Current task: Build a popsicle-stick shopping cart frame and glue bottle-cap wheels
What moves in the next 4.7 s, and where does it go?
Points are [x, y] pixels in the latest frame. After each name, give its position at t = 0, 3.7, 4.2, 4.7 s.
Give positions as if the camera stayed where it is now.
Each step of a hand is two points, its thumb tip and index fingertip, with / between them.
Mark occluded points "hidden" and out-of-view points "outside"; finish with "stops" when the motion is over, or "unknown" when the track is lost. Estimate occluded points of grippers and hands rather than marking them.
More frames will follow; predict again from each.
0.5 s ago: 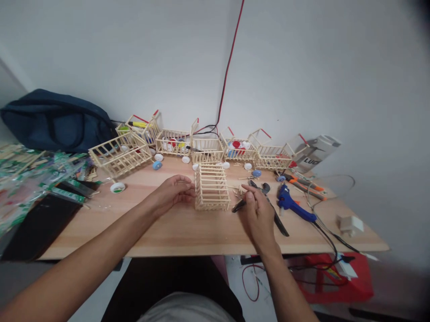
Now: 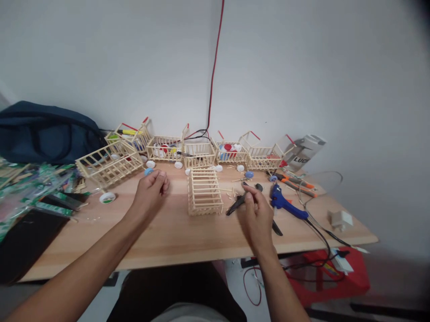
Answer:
left hand: [168, 172]/[166, 187] outside outside outside

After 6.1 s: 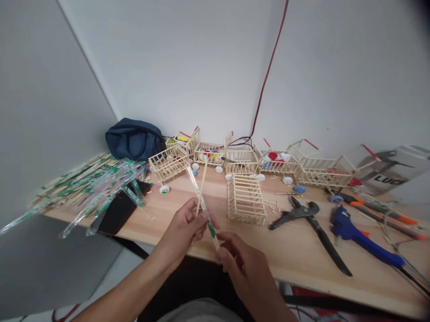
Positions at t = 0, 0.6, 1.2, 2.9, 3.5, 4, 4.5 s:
pair of wooden chopsticks: [205, 212] [200, 228] [223, 234] [362, 295] [277, 271] [246, 225] [223, 216]
clear and green plastic chopstick wrapper: [205, 213] [201, 228] hidden [189, 203] [182, 216] stops
single wooden chopstick: [202, 189] [182, 178] [221, 233] [193, 182] [189, 189] stops
left hand: [212, 211]/[208, 213] [196, 185]/[198, 195] [217, 248]/[214, 268] [184, 199]/[192, 189] [244, 251]/[251, 241] [250, 235]/[253, 249] [230, 228]/[234, 235]
right hand: [220, 246]/[215, 246] [209, 253]/[208, 274] [234, 252]/[226, 257] [405, 232]/[390, 243] [294, 231]/[292, 250] [254, 237]/[249, 235] [235, 247]/[234, 250]

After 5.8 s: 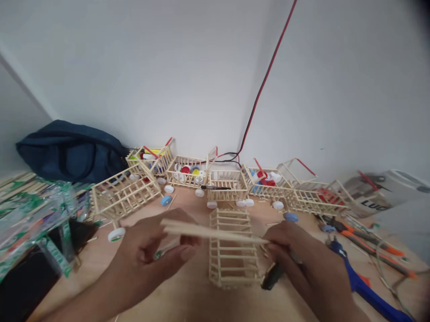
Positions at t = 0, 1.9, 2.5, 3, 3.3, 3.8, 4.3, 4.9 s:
pair of wooden chopsticks: [214, 234] [310, 149] [326, 149] [335, 147] [334, 144] [299, 149] [292, 145] [275, 136]
black pen: [218, 188] [216, 190] [213, 176] [214, 174] [215, 172] [216, 169] [220, 177] [218, 177]
left hand: [194, 241]/[199, 241] [195, 202]/[214, 192] [198, 175]/[193, 170] unknown
right hand: [270, 240]/[266, 245] [274, 190]/[269, 195] [277, 192]/[271, 195] [281, 193]/[274, 197] [282, 190]/[276, 194] [276, 184]/[272, 189] [275, 177]/[270, 181] [268, 168]/[264, 173]

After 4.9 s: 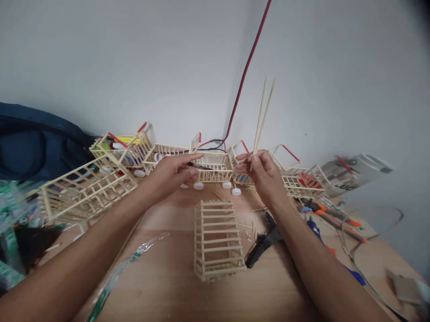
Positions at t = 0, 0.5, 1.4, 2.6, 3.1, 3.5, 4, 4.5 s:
pair of wooden chopsticks: [262, 121] [276, 132] [212, 318] [241, 283] [236, 271] [231, 276] [196, 298] [213, 315]
black pen: [201, 167] [197, 170] [194, 181] stops
left hand: [198, 172]/[203, 156] [184, 176]/[196, 165] outside/[201, 321] [217, 272]/[211, 282] [201, 313]/outside outside outside outside
right hand: [254, 156]/[249, 161] [269, 165]/[265, 172] outside outside outside outside outside outside

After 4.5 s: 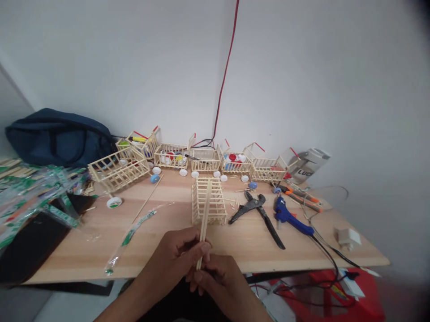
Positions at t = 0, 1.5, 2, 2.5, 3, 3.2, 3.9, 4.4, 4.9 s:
pair of wooden chopsticks: [204, 224] [163, 158] [168, 165] [177, 177] [176, 175] [177, 172] [174, 176] [185, 180] [205, 205]
left hand: [211, 244]/[208, 259] [172, 164]/[170, 176] [175, 169]/[174, 179] [184, 180]/[179, 186] [182, 179]/[178, 183] [182, 178]/[176, 184] [181, 177]/[179, 183] [193, 186]/[197, 188] [218, 221]/[205, 228]

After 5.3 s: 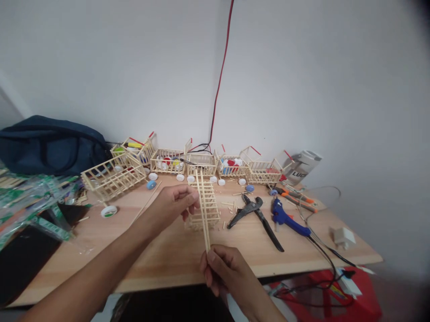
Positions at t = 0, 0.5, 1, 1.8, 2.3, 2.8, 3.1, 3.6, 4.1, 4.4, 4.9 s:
pair of wooden chopsticks: [203, 211] [201, 214] [206, 203] [208, 198] [205, 201] stops
left hand: [205, 196]/[198, 205] [209, 191]/[197, 192] [214, 184]/[200, 191] [203, 177]/[196, 186] [200, 185]/[206, 188] [202, 188]/[205, 190] stops
right hand: [207, 248]/[201, 271] [206, 252]/[199, 263] [214, 234]/[211, 245] [213, 226]/[210, 239] [210, 225]/[207, 238] [211, 224]/[207, 238] [210, 226]/[206, 238] [208, 230]/[204, 236] [209, 227]/[201, 237] stops

